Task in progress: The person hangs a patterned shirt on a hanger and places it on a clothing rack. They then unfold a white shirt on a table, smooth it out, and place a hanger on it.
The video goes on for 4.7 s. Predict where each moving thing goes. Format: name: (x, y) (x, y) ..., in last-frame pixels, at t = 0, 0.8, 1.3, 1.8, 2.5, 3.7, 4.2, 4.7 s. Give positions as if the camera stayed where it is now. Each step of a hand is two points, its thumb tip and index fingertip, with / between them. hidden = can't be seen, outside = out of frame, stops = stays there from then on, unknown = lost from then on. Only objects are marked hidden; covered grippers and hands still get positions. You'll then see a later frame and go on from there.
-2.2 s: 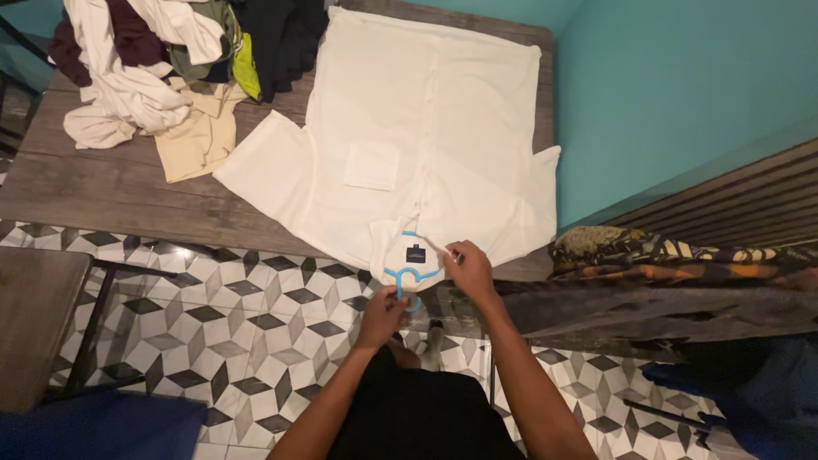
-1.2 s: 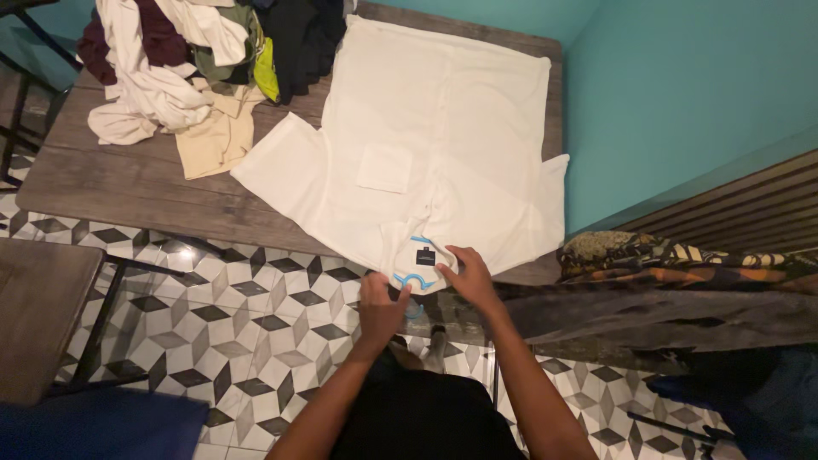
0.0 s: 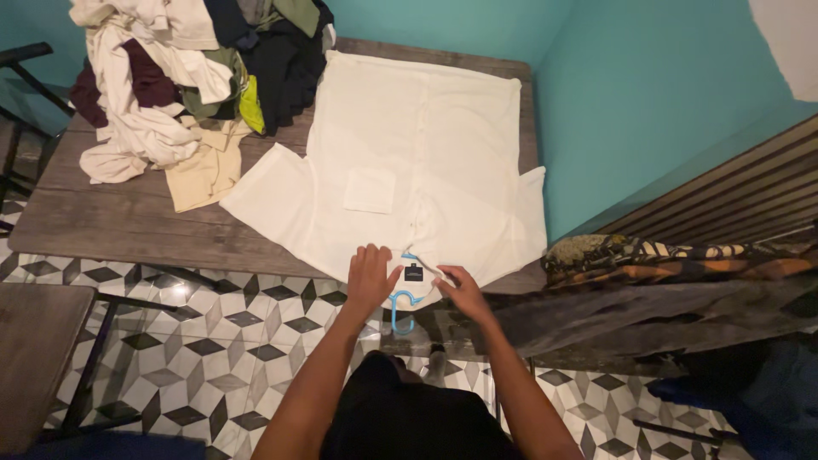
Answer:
white short-sleeved shirt: (413, 174) (410, 173) (406, 177) (398, 169) (382, 170) (380, 177) (387, 183) (387, 187)
left hand: (400, 270)/(389, 258) (394, 240)/(386, 237) (406, 265)/(398, 253) (367, 230)/(368, 224) (395, 265)/(385, 254) (388, 240)/(383, 241) (391, 240)/(387, 244) (397, 246)/(390, 248)
right hand: (435, 281)/(438, 268) (433, 279)/(435, 270) (432, 280)/(434, 270) (435, 279)/(432, 275) (403, 278)/(408, 254) (407, 244)/(405, 243) (399, 246)/(404, 249) (401, 248)/(401, 254)

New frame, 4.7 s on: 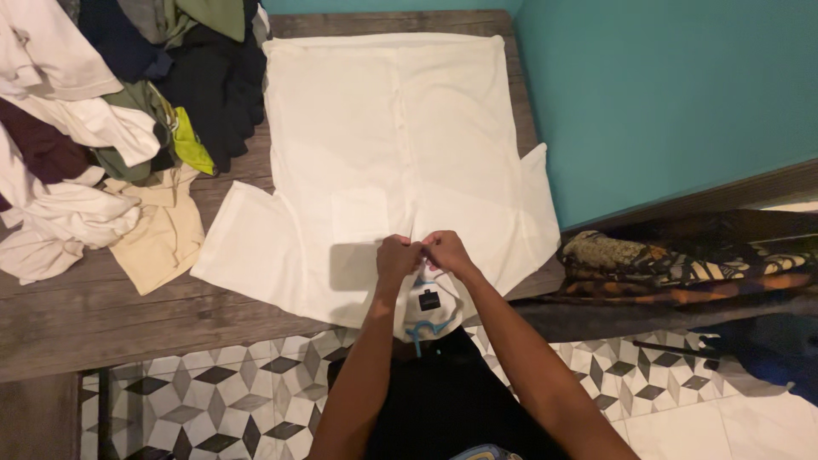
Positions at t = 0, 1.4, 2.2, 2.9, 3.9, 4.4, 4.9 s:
left hand: (419, 244)/(410, 246) (420, 238)/(417, 242) (415, 239)/(418, 247) (413, 238)/(414, 242) (419, 257)/(418, 244) (413, 335)/(422, 328) (414, 327)/(414, 320)
right hand: (423, 245)/(424, 250) (423, 236)/(423, 245) (425, 235)/(430, 239) (426, 242)/(427, 242) (427, 244)/(428, 250) (435, 247)/(434, 251) (474, 270)/(475, 261)

